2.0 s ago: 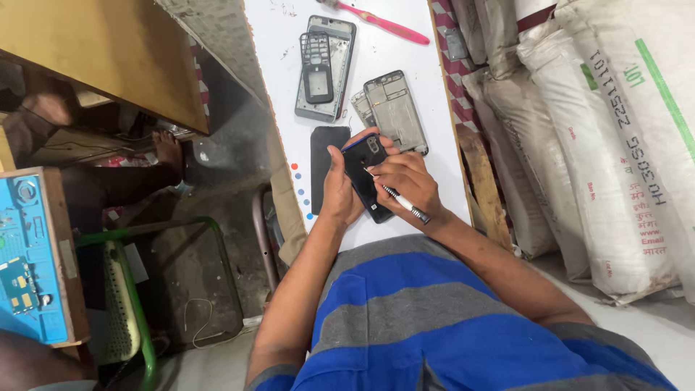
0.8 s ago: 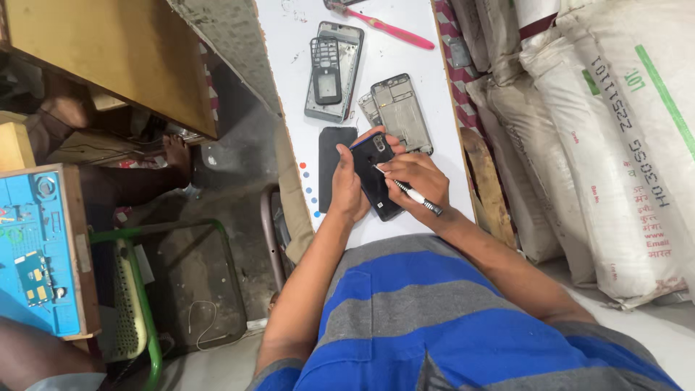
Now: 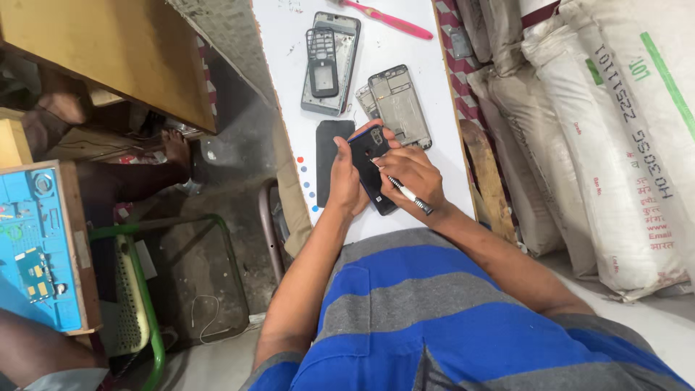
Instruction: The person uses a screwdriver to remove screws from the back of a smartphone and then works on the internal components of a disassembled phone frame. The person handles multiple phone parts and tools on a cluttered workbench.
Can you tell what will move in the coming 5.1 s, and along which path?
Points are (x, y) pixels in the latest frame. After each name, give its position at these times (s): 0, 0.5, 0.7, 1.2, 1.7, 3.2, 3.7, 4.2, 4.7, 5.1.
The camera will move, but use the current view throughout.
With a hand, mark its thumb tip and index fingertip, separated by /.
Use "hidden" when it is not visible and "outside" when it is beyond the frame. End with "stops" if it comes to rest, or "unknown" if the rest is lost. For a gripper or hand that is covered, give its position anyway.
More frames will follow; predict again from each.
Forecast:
white and black screwdriver: (405, 191) (407, 191) (410, 188) (407, 193) (404, 192) (402, 191) (403, 192) (413, 190) (403, 177) (403, 174)
left hand: (333, 138)/(378, 120) (335, 137)/(380, 121) (332, 138)/(379, 122) (335, 140)/(379, 122) (334, 140)/(377, 121) (332, 139)/(375, 121) (332, 140)/(375, 122) (327, 140)/(371, 121) (334, 150)/(373, 120) (334, 156)/(373, 120)
right hand: (383, 173)/(385, 171) (386, 171)/(386, 168) (388, 171)/(386, 166) (383, 176)/(385, 172) (382, 175)/(383, 172) (383, 173)/(382, 170) (384, 172)/(381, 166) (389, 178)/(392, 168) (375, 166)/(381, 156) (373, 165)/(380, 159)

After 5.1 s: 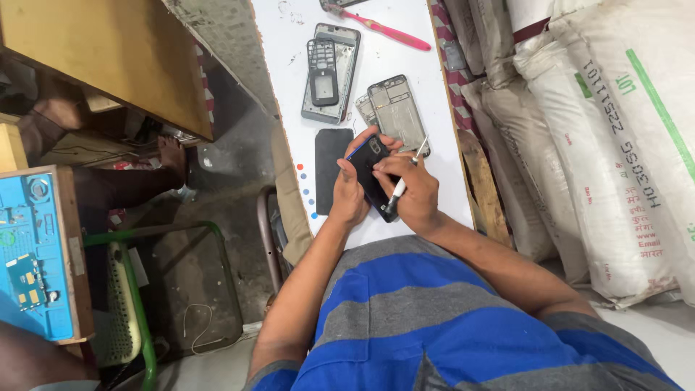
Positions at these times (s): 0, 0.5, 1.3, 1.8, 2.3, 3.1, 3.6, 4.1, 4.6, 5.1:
black smartphone with blue edge: (375, 177) (377, 172) (378, 170) (380, 171) (381, 173) (381, 175) (383, 178) (387, 181) (389, 183) (386, 186)
white and black screwdriver: (404, 181) (405, 181) (411, 179) (409, 176) (413, 176) (413, 177) (414, 178) stops
left hand: (338, 163)/(375, 128) (352, 174)/(376, 131) (355, 175)/(372, 130) (361, 174)/(377, 134) (358, 171)/(377, 135) (363, 176)/(378, 138) (367, 177)/(378, 138) (372, 178)/(382, 140) (372, 164)/(385, 144) (368, 161)/(384, 144)
right hand: (375, 173)/(382, 166) (386, 170)/(389, 166) (383, 170)/(395, 163) (388, 166)/(395, 160) (391, 162)/(399, 157) (390, 163)/(398, 161) (389, 164)/(399, 161) (393, 168)/(400, 165) (398, 167)/(404, 164) (400, 169)/(405, 163)

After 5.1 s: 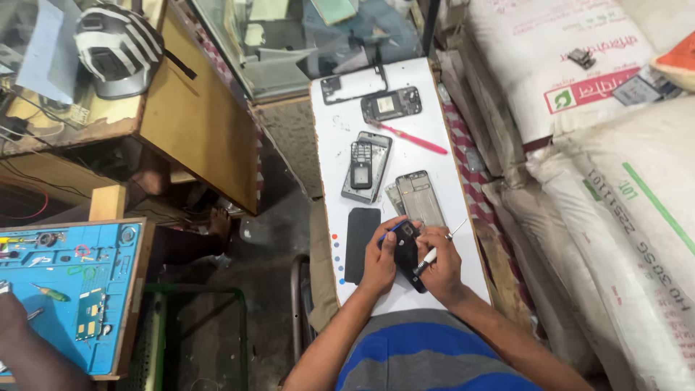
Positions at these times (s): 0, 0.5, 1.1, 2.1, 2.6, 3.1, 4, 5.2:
black smartphone with blue edge: (406, 255) (404, 252) (405, 248) (410, 249) (419, 245) (424, 229) (429, 232) (430, 234)
left hand: (392, 232)/(405, 220) (387, 234)/(400, 216) (383, 239)/(397, 217) (394, 240)/(404, 231) (410, 258)/(412, 234) (397, 241)/(400, 224) (402, 248)/(407, 229) (401, 250)/(407, 231)
right hand: (419, 241)/(423, 236) (418, 240)/(425, 235) (418, 242)/(428, 236) (408, 240)/(416, 246) (417, 239)/(425, 246) (411, 243)/(424, 246) (409, 246)/(417, 251) (412, 246)/(423, 245)

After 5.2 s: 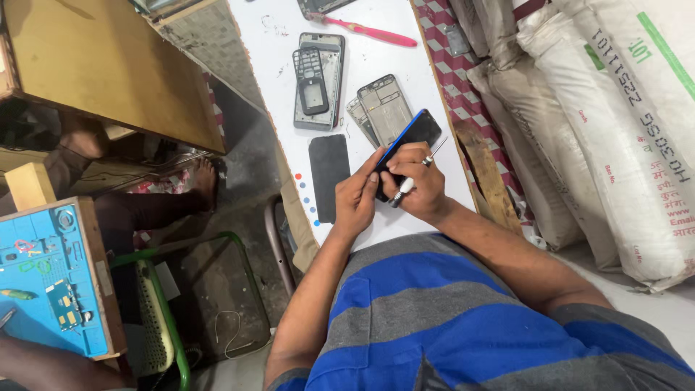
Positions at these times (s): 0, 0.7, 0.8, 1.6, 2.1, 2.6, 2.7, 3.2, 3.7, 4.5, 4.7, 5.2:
black smartphone with blue edge: (405, 151) (404, 151) (402, 149) (380, 139) (372, 135) (371, 137) (375, 138) (385, 143) (390, 154) (391, 152) (390, 160) (390, 162)
white and black screwdriver: (413, 179) (414, 179) (417, 178) (425, 183) (416, 161) (439, 160) (444, 162) (405, 179) (400, 172) (411, 174) (402, 179) (396, 175)
left hand: (375, 174)/(379, 150) (373, 175)/(379, 152) (371, 172)/(375, 150) (348, 164)/(348, 141) (342, 163)/(342, 142) (342, 163)/(342, 141) (346, 163)/(346, 141) (352, 163)/(356, 143) (361, 166)/(368, 147) (356, 164)/(363, 146) stops
right hand: (386, 169)/(396, 168) (386, 166)/(397, 169) (387, 166)/(397, 168) (394, 167)/(403, 170) (402, 153)/(399, 154) (411, 146)/(419, 146) (414, 144)/(423, 142) (380, 164)/(384, 160) (379, 161)/(381, 159) (385, 162)/(391, 160) (377, 167)/(383, 169) (378, 171)/(377, 169)

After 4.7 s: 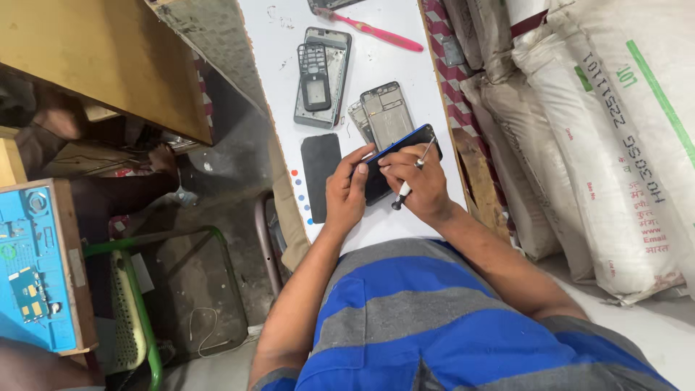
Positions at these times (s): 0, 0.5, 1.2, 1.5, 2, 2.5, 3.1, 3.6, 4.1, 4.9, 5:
white and black screwdriver: (409, 182) (402, 178) (402, 180) (404, 178) (450, 172) (425, 189) (427, 193) (426, 194) (425, 193) (429, 190) (445, 183)
left hand: (362, 164)/(368, 147) (362, 163)/(370, 147) (360, 163)/(367, 146) (360, 164)/(368, 148) (364, 163)/(369, 146) (372, 165)/(378, 156) (375, 165)/(379, 160) (377, 166)/(381, 160) (377, 168)/(382, 160) (375, 163)/(380, 158) (375, 162)/(379, 158)
right hand: (384, 169)/(391, 171) (384, 173)/(385, 170) (381, 175)/(385, 171) (381, 173)/(384, 170) (431, 166)/(418, 145) (402, 180)/(402, 168) (406, 180)/(405, 174) (406, 180)/(406, 173) (403, 176)/(404, 172) (405, 179)/(403, 177) (417, 177)/(408, 170)

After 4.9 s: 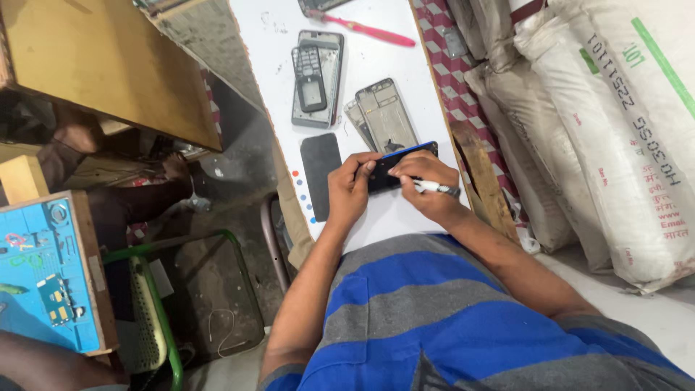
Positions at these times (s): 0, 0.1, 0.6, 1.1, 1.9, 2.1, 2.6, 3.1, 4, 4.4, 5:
black smartphone with blue edge: (395, 168) (396, 169) (394, 168) (398, 187) (369, 188) (370, 188) (370, 191) (375, 196) stops
white and black screwdriver: (426, 185) (441, 177) (437, 185) (434, 182) (432, 197) (426, 200) (426, 206) (421, 209) (435, 203) stops
left hand: (372, 160)/(377, 155) (372, 159)/(377, 155) (368, 156)/(371, 149) (384, 169)/(371, 153) (373, 168)/(371, 164) (376, 171)/(371, 165) (382, 176)/(374, 167) (386, 178)/(378, 179) (384, 174)/(374, 175) stops
right hand: (402, 175)/(400, 172) (413, 172)/(404, 165) (412, 177)/(405, 160) (410, 176)/(409, 162) (412, 190)/(405, 179) (408, 198)/(406, 186) (407, 202)/(403, 195) (404, 208)/(398, 199) (411, 200)/(408, 195) stops

